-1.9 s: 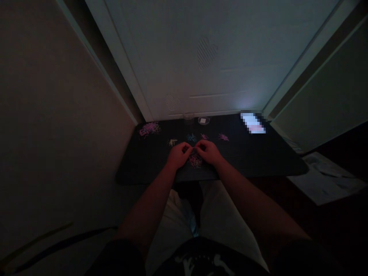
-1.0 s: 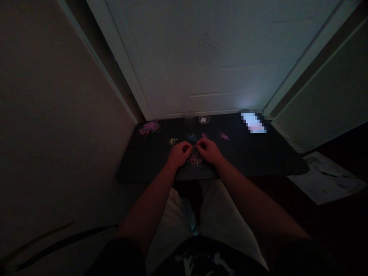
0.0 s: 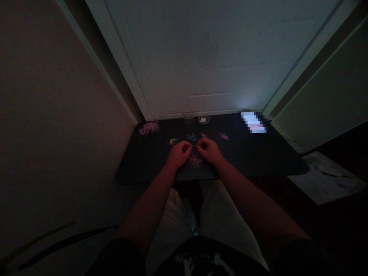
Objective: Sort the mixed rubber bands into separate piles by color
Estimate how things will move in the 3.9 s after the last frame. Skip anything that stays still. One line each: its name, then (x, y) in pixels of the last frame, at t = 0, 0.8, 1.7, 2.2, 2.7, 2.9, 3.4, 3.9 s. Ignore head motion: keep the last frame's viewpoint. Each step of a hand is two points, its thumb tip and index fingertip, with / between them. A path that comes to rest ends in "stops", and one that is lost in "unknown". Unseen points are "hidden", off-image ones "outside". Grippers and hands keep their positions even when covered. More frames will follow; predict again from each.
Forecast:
right hand: (198, 147)/(198, 148) (211, 138)/(209, 137) (211, 139)/(207, 138) (201, 151)/(198, 150) (197, 153)/(196, 149) (198, 150)/(197, 151) stops

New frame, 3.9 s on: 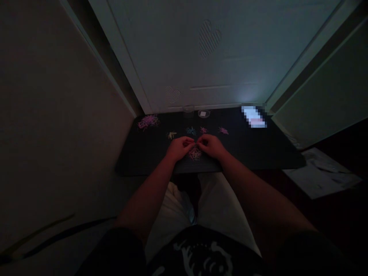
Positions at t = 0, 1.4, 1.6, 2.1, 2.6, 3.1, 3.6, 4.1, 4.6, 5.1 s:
pink rubber band: hidden (199, 138) (198, 140) (208, 132) hidden hidden hidden hidden hidden hidden
pink rubber band: hidden hidden hidden hidden hidden (196, 143) (210, 132) hidden hidden hidden
pink rubber band: hidden hidden hidden hidden hidden hidden hidden hidden (196, 143) (208, 132)
right hand: (199, 145)/(198, 145) (202, 139)/(202, 140) (202, 140)/(201, 141) (210, 133)/(210, 136) (200, 142)/(199, 143) (198, 145)/(197, 146) (211, 132)/(211, 134) (198, 143)/(196, 144) (198, 144)/(197, 146) (209, 132)/(211, 136)

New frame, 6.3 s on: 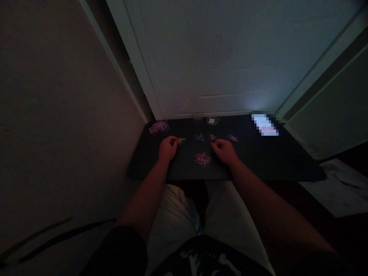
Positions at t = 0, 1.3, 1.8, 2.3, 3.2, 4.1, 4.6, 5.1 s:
small tangle of rubber bands: (178, 140) (176, 140) (175, 140) (176, 140) (177, 140) (177, 140) (198, 140) hidden
left hand: (177, 141)/(177, 141) (175, 140)/(175, 140) (172, 141)/(174, 139) (175, 143)/(175, 139) (174, 142)/(177, 139) (174, 142)/(177, 140) (195, 145)/(198, 142) (201, 150)/(204, 147)
right hand: (211, 144)/(216, 150) (211, 146)/(215, 151) (210, 146)/(216, 151) (210, 146)/(215, 151) (209, 155)/(203, 151) (207, 150)/(205, 151) (209, 149)/(207, 149) (211, 147)/(207, 148)

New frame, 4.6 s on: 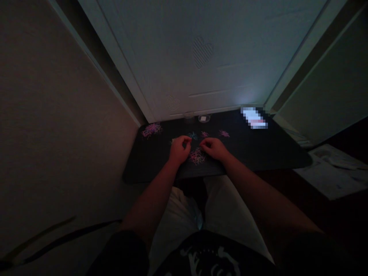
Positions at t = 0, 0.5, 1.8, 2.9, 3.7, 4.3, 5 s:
left hand: (188, 145)/(191, 141) (194, 149)/(197, 145) (197, 150)/(197, 150) (196, 149)/(197, 146) (196, 149)/(196, 149) stops

